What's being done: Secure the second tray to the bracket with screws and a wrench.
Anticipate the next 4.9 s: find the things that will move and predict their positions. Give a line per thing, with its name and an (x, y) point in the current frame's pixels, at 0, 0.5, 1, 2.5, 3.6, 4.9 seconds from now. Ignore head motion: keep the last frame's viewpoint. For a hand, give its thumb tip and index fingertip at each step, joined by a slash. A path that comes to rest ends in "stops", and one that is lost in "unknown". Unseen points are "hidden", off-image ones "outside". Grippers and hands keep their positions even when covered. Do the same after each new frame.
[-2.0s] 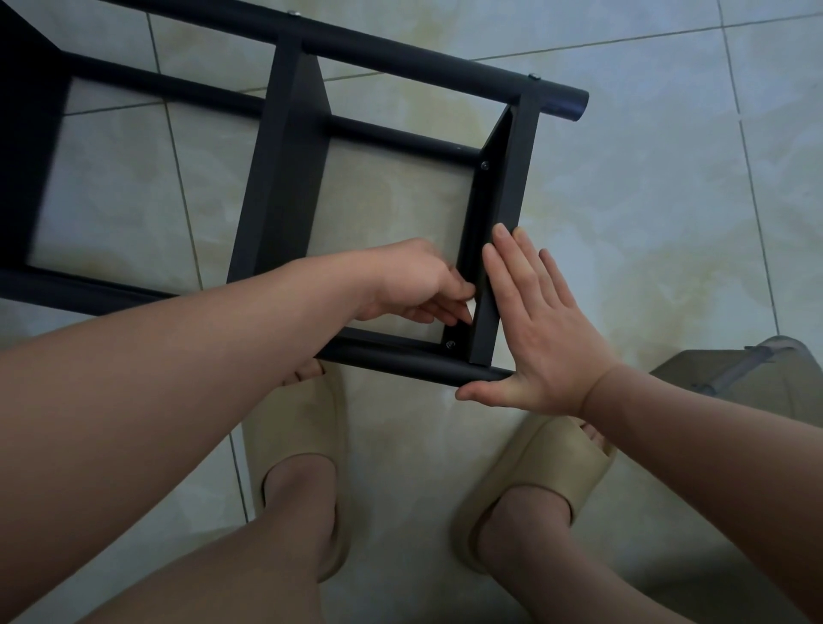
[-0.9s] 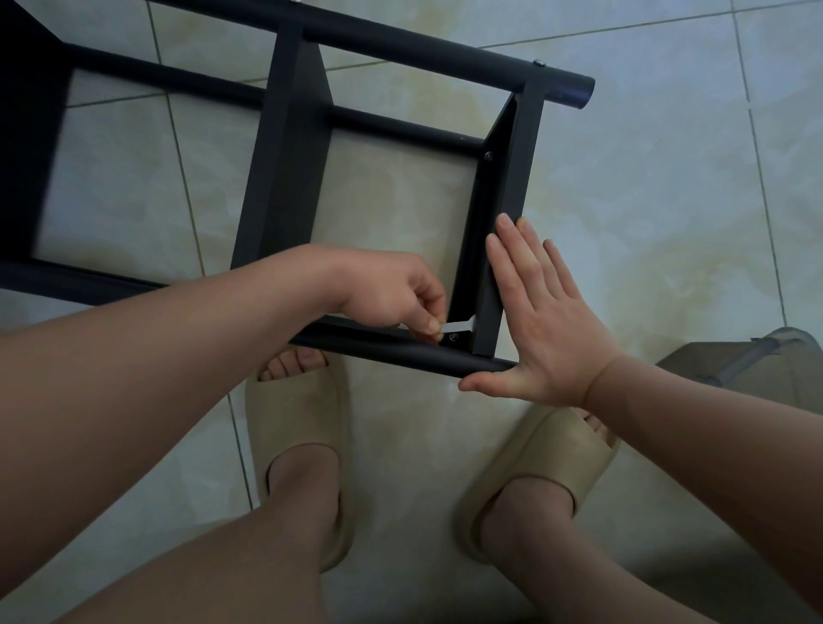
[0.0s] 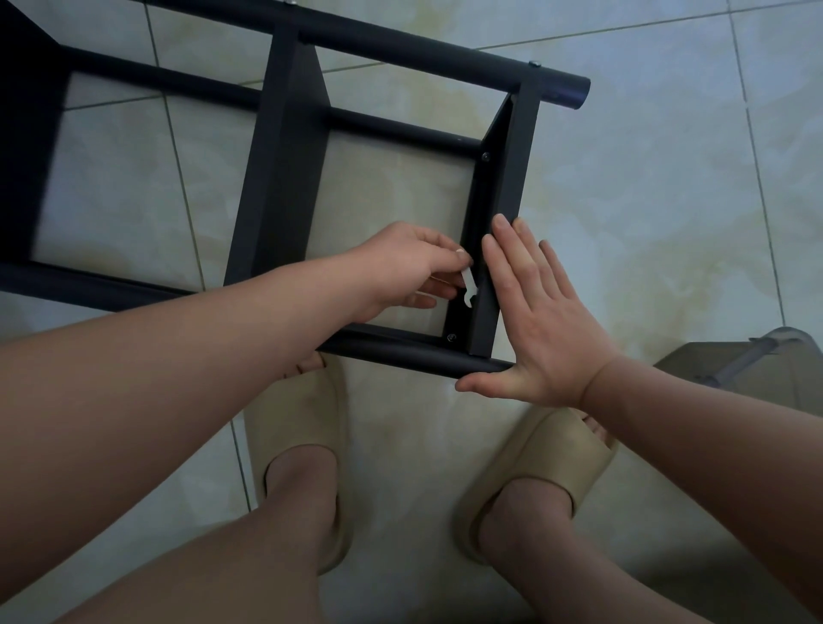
black three-tier shelf rack: (283, 157) (284, 157) (283, 155) (282, 156) (281, 153) (243, 206)
small silver wrench: (468, 282) (471, 298) (473, 288) (457, 310) (416, 298) outside
left hand: (469, 257)/(468, 263) (472, 280)/(474, 289) (473, 272)/(476, 280) (441, 296)/(448, 308) (389, 300)/(394, 313) outside
right hand: (449, 369)/(489, 235) (448, 372)/(490, 237) (449, 369)/(488, 236) (449, 371)/(489, 236) (449, 380)/(485, 239) (534, 163)/(619, 105)

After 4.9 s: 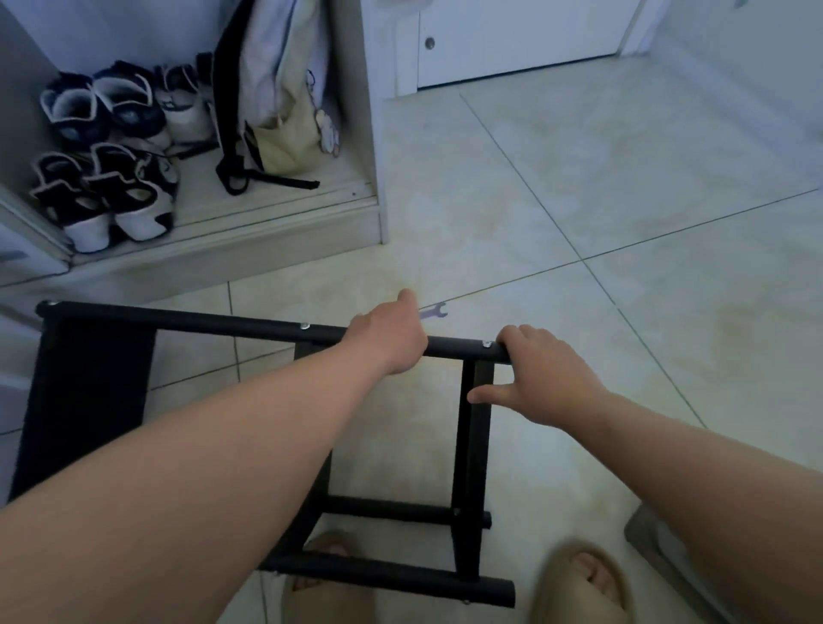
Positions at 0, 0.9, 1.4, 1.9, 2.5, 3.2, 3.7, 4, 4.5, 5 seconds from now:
black three-tier shelf rack: (309, 444) outside outside outside outside outside outside outside outside outside
small silver wrench: (432, 311) outside outside outside outside outside outside outside outside outside
left hand: (401, 323)/(406, 318) outside outside outside outside outside outside outside outside outside
right hand: (465, 394)/(502, 358) outside outside outside outside outside outside outside outside outside

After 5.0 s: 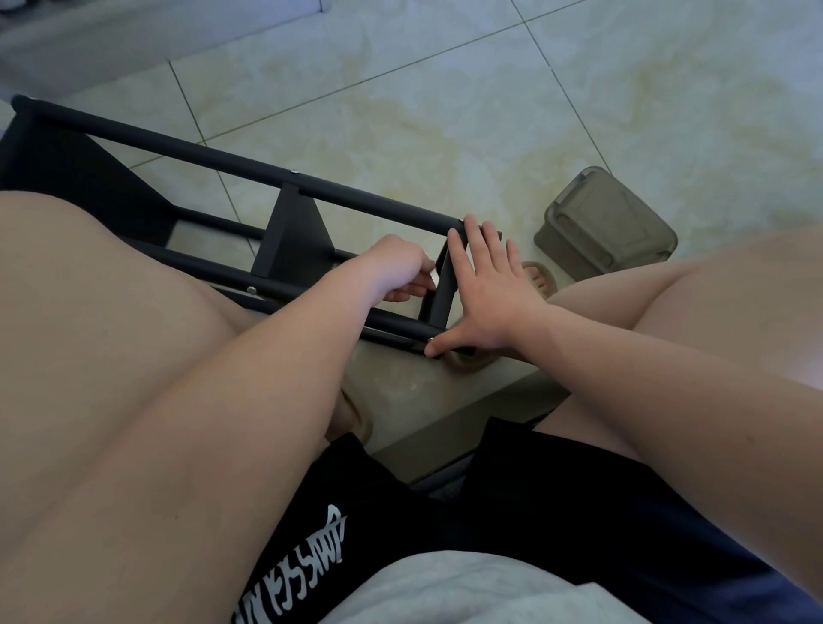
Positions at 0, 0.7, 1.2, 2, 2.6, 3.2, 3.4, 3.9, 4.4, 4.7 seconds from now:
small silver wrench: (435, 277) (431, 289) (425, 296) (420, 312) (417, 296) (432, 278) (432, 275) (433, 284) stops
left hand: (428, 265)/(431, 275) (427, 276)/(433, 290) (412, 281)/(422, 296) (403, 307)/(409, 313) (400, 282)/(412, 288) (428, 264)/(431, 262) (428, 256)/(431, 259) (427, 270)/(433, 275) (424, 277)/(428, 289) (418, 276)/(429, 294)

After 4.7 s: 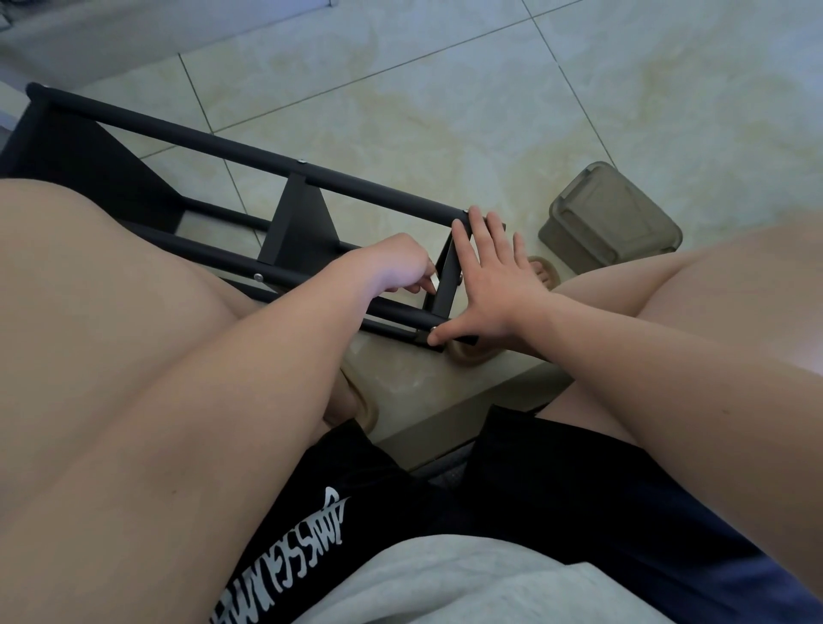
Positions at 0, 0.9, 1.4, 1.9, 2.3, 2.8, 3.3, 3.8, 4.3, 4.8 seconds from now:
black three-tier shelf rack: (298, 233) (297, 232) (296, 233) (291, 233) (269, 227) (299, 200) (310, 100) (322, 95) (325, 110) (323, 109)
small silver wrench: (435, 280) (425, 291) (424, 298) (403, 260) (409, 178) (389, 132) (396, 89) (392, 151) (391, 179) (415, 184)
left hand: (423, 267)/(433, 284) (411, 281)/(417, 294) (409, 293)/(411, 303) (367, 254)/(369, 267) (371, 175)/(383, 169) (355, 134)/(363, 127) (362, 94)/(371, 85) (367, 149)/(371, 150) (369, 170)/(369, 174) (409, 179)/(414, 178)
right hand: (422, 340)/(459, 217) (422, 341)/(459, 218) (423, 340)/(458, 219) (424, 309)/(459, 206) (448, 251)/(467, 222) (444, 205)/(467, 174) (453, 140)/(471, 106) (438, 171)/(448, 154) (427, 205)/(448, 140) (425, 197)/(433, 128)

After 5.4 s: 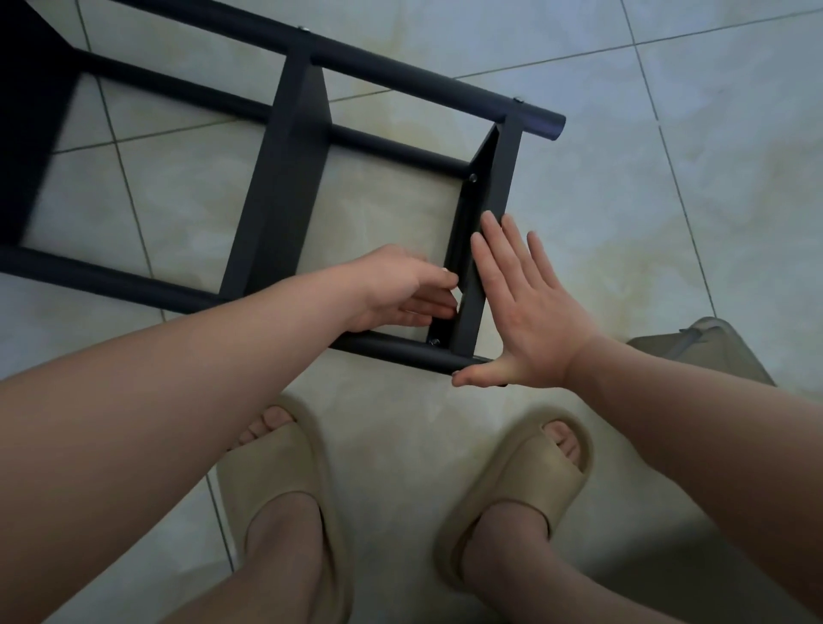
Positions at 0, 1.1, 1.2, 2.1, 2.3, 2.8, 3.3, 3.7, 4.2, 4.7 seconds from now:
small silver wrench: (457, 295) (457, 304) (457, 306) (442, 319) (440, 323) (437, 331) (442, 320) (452, 308) (454, 308) (455, 301)
left hand: (458, 277)/(453, 284) (458, 288)/(460, 297) (457, 289)/(460, 298) (423, 308)/(431, 318) (418, 319)/(427, 329) (418, 334)/(421, 342) (427, 302)/(436, 306) (452, 284)/(453, 286) (453, 285)/(455, 289) (456, 282)/(459, 290)

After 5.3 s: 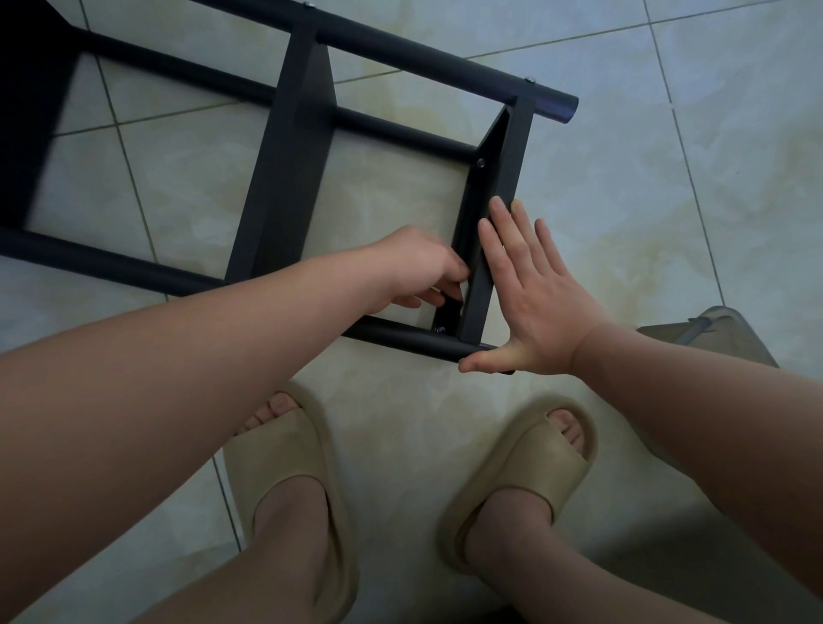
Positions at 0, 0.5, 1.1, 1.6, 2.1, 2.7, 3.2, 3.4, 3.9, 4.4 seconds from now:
black three-tier shelf rack: (284, 160) (284, 159) (284, 159) (285, 159) (285, 161) (280, 166) (303, 175) (362, 192) (469, 239) (462, 231)
small silver wrench: (464, 288) (463, 291) (453, 299) (446, 312) (447, 319) (350, 196) (334, 238) (407, 251) (491, 263) (408, 258)
left hand: (467, 267)/(471, 272) (464, 274)/(465, 284) (441, 283)/(446, 294) (427, 311)/(432, 320) (428, 321)/(431, 330) (324, 197)/(326, 205) (294, 240)/(299, 249) (373, 262)/(373, 265) (458, 261)/(447, 262) (381, 260)/(392, 269)
right hand: (451, 357)/(484, 221) (450, 356)/(483, 222) (451, 355)/(483, 221) (450, 355)/(483, 221) (450, 356)/(482, 223) (449, 354)/(458, 250) (447, 351)/(455, 332) (518, 353)/(521, 337) (516, 352)/(540, 283) (450, 376)/(494, 246)

